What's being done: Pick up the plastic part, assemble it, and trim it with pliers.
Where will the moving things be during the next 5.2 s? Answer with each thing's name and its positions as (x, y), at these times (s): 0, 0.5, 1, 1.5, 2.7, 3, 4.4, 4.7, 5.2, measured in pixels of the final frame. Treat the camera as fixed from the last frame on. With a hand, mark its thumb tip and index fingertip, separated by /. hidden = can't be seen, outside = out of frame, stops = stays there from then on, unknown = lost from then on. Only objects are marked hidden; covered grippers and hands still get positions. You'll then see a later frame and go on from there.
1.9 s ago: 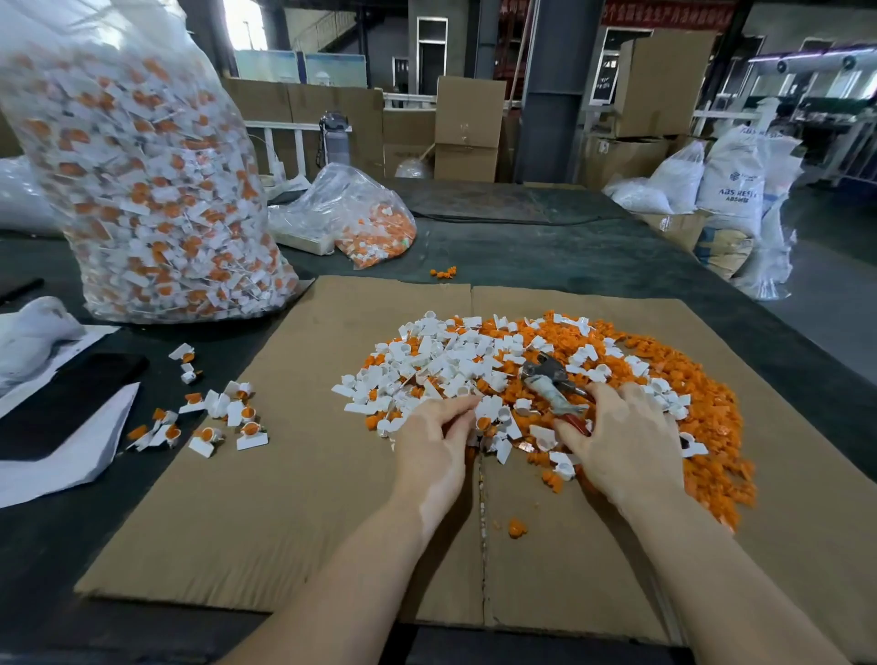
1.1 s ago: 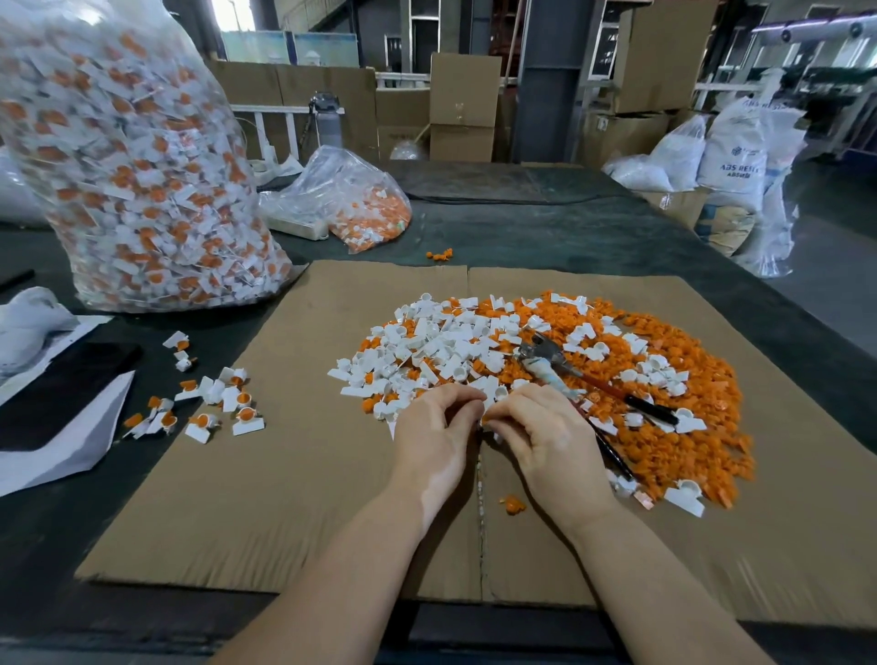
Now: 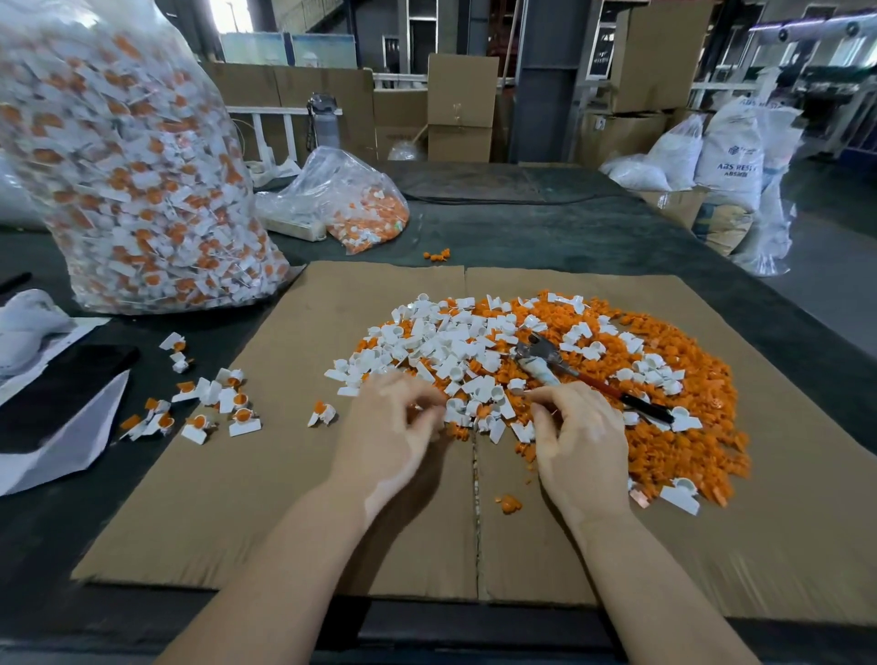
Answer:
white plastic housing: hidden hidden (499, 396) hidden (492, 398) (499, 397) (523, 417) (517, 413) (476, 389)
orange plastic insert: hidden hidden hidden hidden (518, 399) (519, 398) (547, 385) (537, 385) (480, 502)
left hand: (438, 399)/(444, 398) (543, 438)/(537, 426) (496, 404)/(512, 393) (548, 421)/(540, 408) (482, 398)/(494, 383) (497, 405)/(500, 388) (522, 422)/(539, 376) (512, 414)/(526, 378) (472, 391)/(484, 370)
right hand: (538, 406)/(529, 401) (544, 407)/(534, 402) (517, 412)/(509, 392) (553, 395)/(546, 378) (522, 403)/(514, 402) (524, 400)/(516, 404) (549, 385)/(529, 395) (543, 387)/(530, 395) (471, 492)/(484, 498)

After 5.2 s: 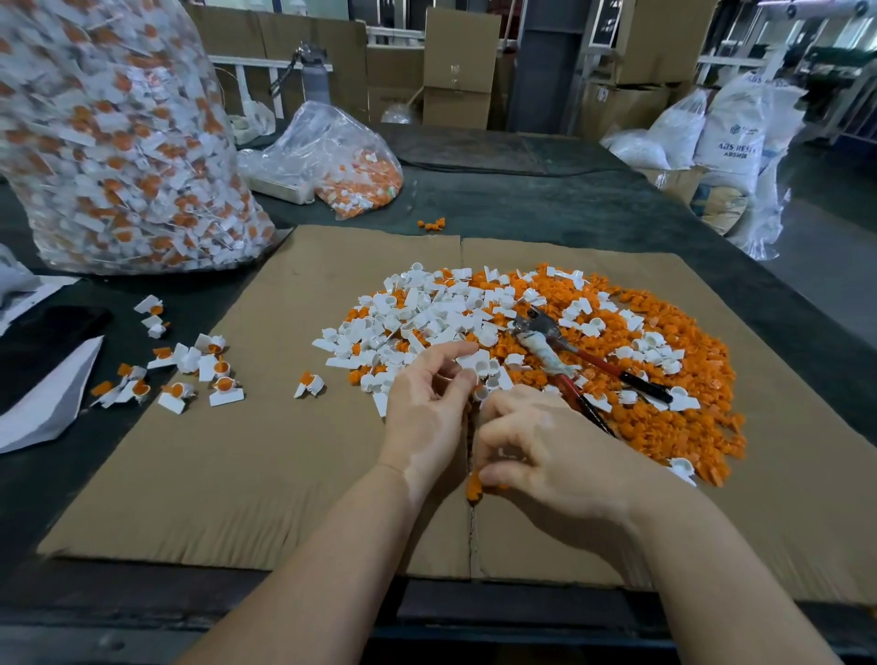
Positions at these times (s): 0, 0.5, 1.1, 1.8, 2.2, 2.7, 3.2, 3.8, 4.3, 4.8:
white plastic housing: (473, 363) (472, 363) (468, 362) (460, 364) (471, 371) (481, 376) (488, 375) (507, 382) (482, 368) (491, 381)
orange plastic insert: hidden hidden hidden hidden hidden hidden hidden (523, 375) (496, 377) (499, 388)
left hand: (468, 366)/(483, 344) (470, 368)/(484, 344) (460, 367)/(477, 345) (451, 363)/(466, 342) (463, 368)/(477, 349) (478, 374)/(494, 357) (486, 376)/(491, 353) (504, 373)/(520, 360) (482, 370)/(483, 359) (491, 380)/(498, 380)
right hand: (465, 469)/(480, 476) (493, 475)/(473, 462) (469, 462)/(447, 459) (541, 367)/(522, 348) (515, 366)/(514, 354) (518, 377)/(506, 350) (528, 375)/(519, 370) (527, 369)/(515, 363) (502, 382)/(502, 385) (499, 389)/(508, 408)

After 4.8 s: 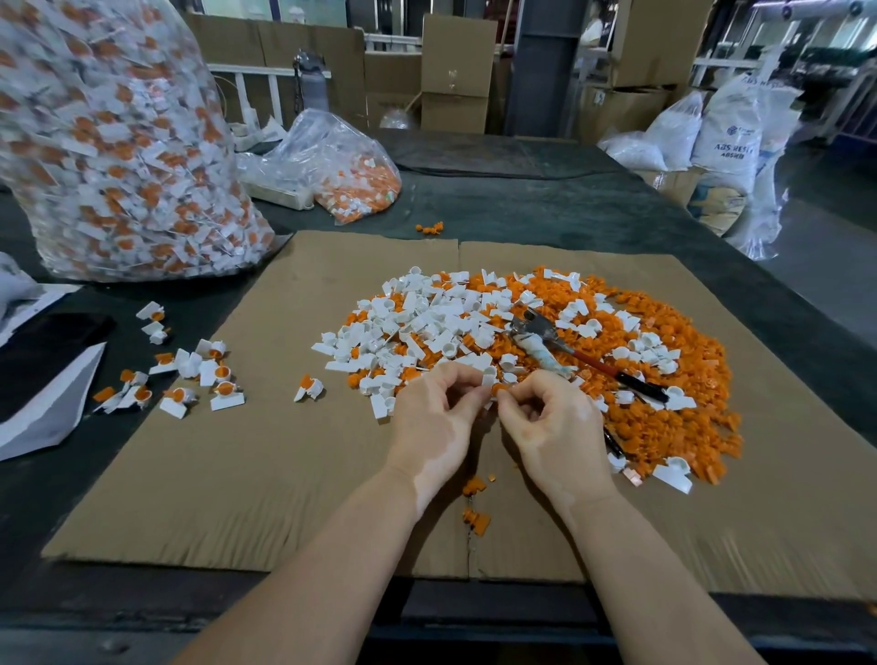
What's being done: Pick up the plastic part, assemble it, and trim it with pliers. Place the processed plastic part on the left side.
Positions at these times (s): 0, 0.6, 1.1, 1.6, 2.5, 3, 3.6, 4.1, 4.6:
red and black handled pliers: (565, 361) (565, 361) (565, 361) (565, 361) (528, 368) (518, 368) (552, 358) (561, 355) (561, 355)
white plastic housing: (488, 383) (483, 379) (482, 380) (484, 372) (456, 320) (451, 320) (452, 352) (466, 362) (475, 384)
left hand: (489, 382)/(495, 381) (478, 380)/(486, 365) (488, 376)/(489, 364) (488, 375)/(484, 364) (455, 322)/(451, 317) (451, 324)/(447, 319) (452, 353)/(458, 344) (455, 363)/(467, 348) (488, 394)/(489, 363)
right hand: (496, 390)/(505, 408) (492, 392)/(483, 363) (493, 392)/(485, 368) (502, 379)/(505, 349) (505, 371)/(525, 408) (501, 370)/(516, 392) (524, 363)/(560, 347) (495, 379)/(495, 351) (489, 392)/(480, 383)

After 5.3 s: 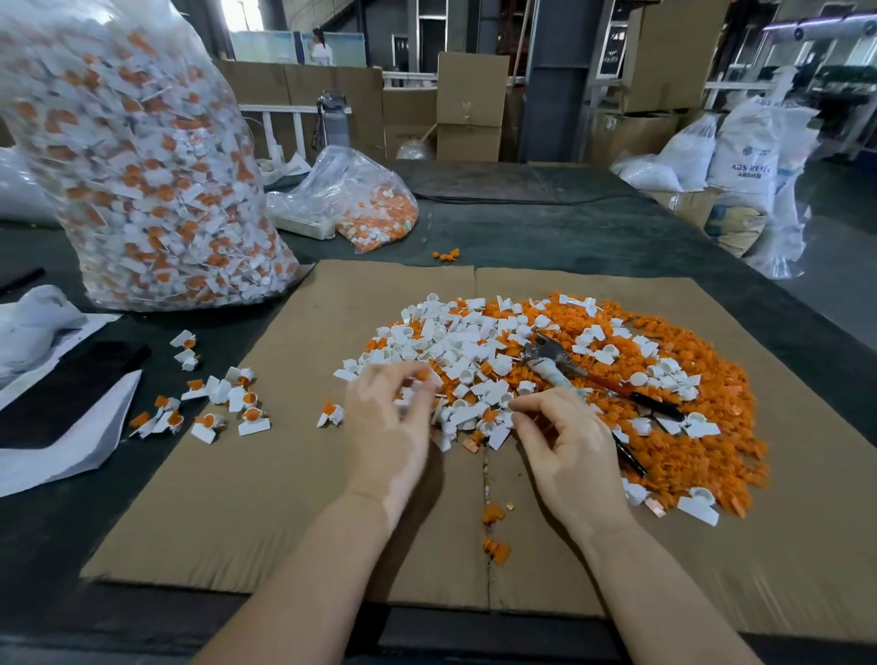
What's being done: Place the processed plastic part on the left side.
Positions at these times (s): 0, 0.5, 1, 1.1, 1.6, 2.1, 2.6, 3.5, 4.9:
white plastic housing: (407, 392) (313, 398) (306, 400) stops
white plastic housing: hidden hidden hidden hidden (448, 424) (457, 432) (475, 420) (494, 410) (490, 408)
orange plastic insert: hidden hidden hidden hidden (471, 448) (470, 443) (493, 431) (508, 409) (503, 413)
left hand: (428, 375)/(433, 364) (309, 396)/(313, 381) (461, 424)/(459, 422) (466, 423)/(464, 417) (456, 419)/(459, 409) (458, 423)/(462, 424) (479, 415)/(476, 404) (488, 405)/(499, 405) (496, 408)/(496, 400)
right hand: (514, 413)/(508, 406) (515, 419)/(508, 408) (487, 451)/(479, 445) (490, 448)/(485, 448) (474, 451)/(480, 449) (476, 452)/(481, 450) (502, 432)/(497, 431) (510, 412)/(516, 421) (502, 420)/(496, 397)

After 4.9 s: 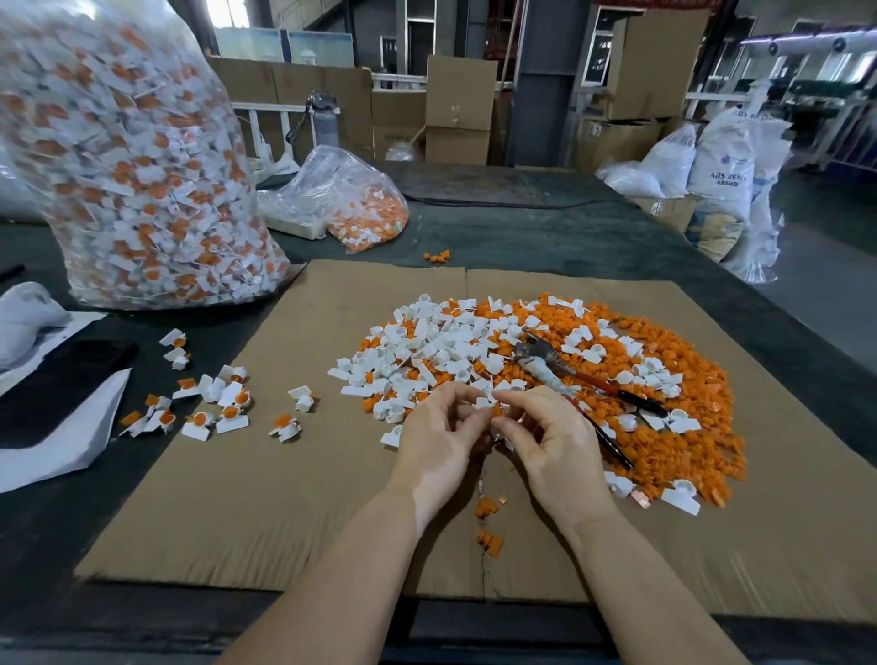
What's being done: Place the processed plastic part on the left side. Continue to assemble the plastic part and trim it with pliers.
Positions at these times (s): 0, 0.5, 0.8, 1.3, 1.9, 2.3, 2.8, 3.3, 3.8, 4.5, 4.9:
red and black handled pliers: (565, 385) (565, 385) (565, 385) (565, 385) (566, 377) (533, 388) (531, 396) (538, 389) (566, 374) stops
white plastic housing: (484, 404) (481, 405) (484, 406) (484, 408) (479, 402) (465, 360) (462, 362) (461, 361) (466, 383) (478, 399) (478, 404)
orange plastic insert: (496, 410) (494, 411) (496, 412) (496, 413) (482, 380) (474, 360) (472, 361) (471, 361) (476, 380) (481, 406) (437, 394)
left hand: (489, 404)/(490, 398) (485, 406)/(486, 398) (488, 406)/(487, 399) (487, 406)/(486, 401) (485, 401)/(483, 393) (470, 361)/(467, 358) (462, 364)/(464, 361) (460, 360)/(460, 359) (463, 382)/(474, 369) (488, 413)/(488, 380) (486, 414)/(490, 384)
right hand: (495, 416)/(490, 394) (493, 417)/(486, 396) (495, 417)/(489, 397) (504, 405)/(516, 377) (563, 387)/(599, 377) (515, 399)/(537, 434) (513, 408)/(533, 426) (507, 403)/(535, 393) (541, 384)/(585, 359) (495, 409)/(490, 401) (491, 413)/(487, 408)

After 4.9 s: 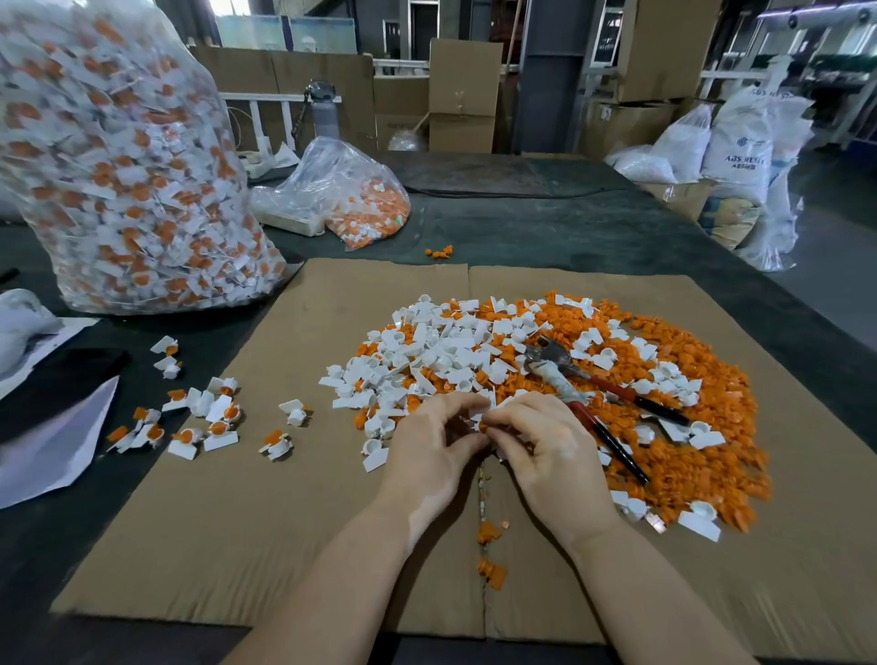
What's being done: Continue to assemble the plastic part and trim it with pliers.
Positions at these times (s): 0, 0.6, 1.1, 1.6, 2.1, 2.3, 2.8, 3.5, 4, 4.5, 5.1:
white plastic housing: (480, 418) (361, 394) hidden hidden hidden hidden hidden hidden hidden hidden hidden
orange plastic insert: (435, 408) (366, 389) hidden hidden hidden hidden hidden hidden hidden hidden hidden
left hand: (488, 428)/(492, 396) (370, 388)/(377, 382) (363, 406)/(348, 415) (470, 425)/(456, 417) (494, 408)/(492, 396) (495, 414)/(504, 394) (492, 409)/(497, 394) (499, 416)/(500, 412) (495, 417)/(496, 409) (491, 413)/(491, 404) (480, 411)/(495, 407)
right hand: (494, 428)/(489, 423) (502, 419)/(501, 414) (513, 419)/(507, 413) (545, 413)/(537, 408) (551, 437)/(545, 425) (546, 442)/(541, 424) (530, 426)/(542, 428) (511, 415)/(510, 401) (537, 404)/(527, 392) (545, 418)/(532, 411) (487, 440)/(503, 446)

